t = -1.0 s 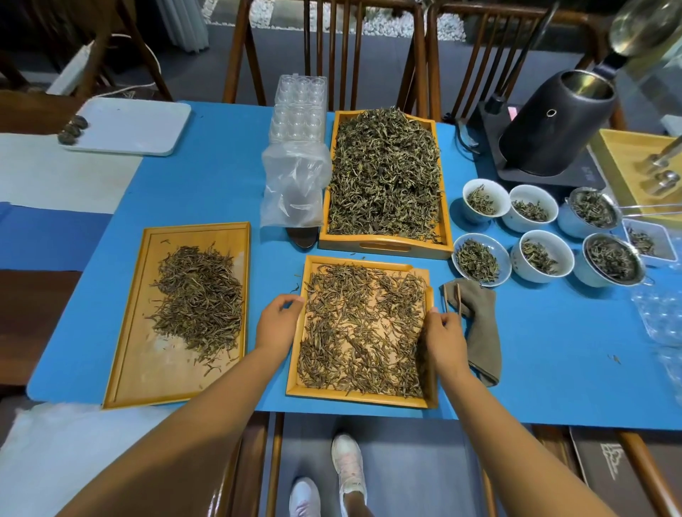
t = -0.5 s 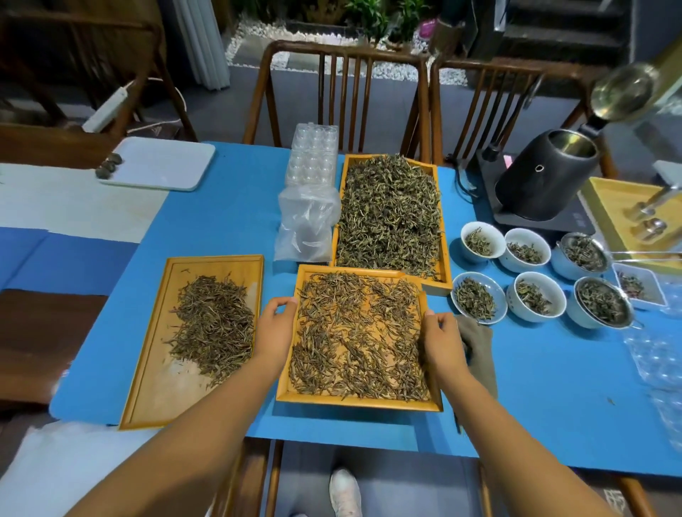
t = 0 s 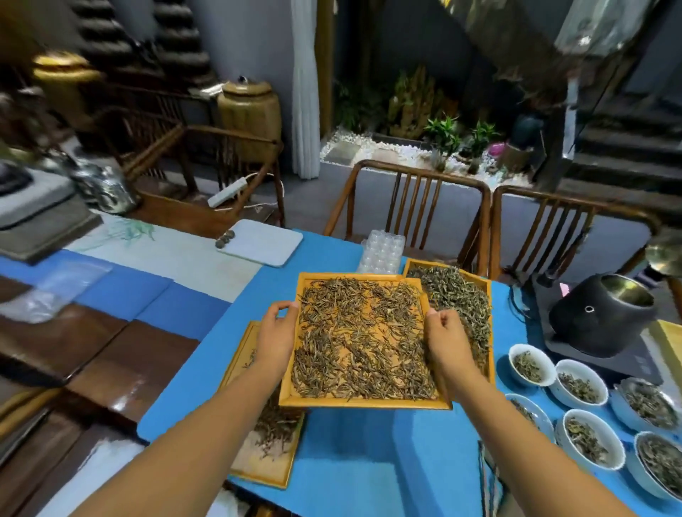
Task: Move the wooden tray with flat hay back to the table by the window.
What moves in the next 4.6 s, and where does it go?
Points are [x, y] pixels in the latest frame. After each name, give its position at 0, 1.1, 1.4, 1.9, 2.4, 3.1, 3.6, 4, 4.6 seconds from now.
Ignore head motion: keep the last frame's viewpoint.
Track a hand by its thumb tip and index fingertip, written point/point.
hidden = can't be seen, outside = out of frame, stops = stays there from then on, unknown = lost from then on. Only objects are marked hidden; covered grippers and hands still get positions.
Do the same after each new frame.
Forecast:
right hand: [431, 307]/[430, 324] outside unknown

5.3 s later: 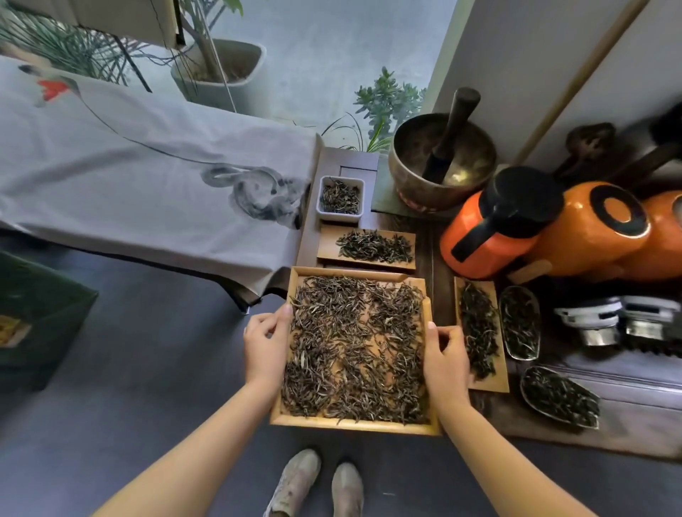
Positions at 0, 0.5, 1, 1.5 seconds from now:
left hand: [285, 306]/[291, 313] [292, 304]/[291, 310] [290, 303]/[291, 308] [290, 296]/[288, 293]

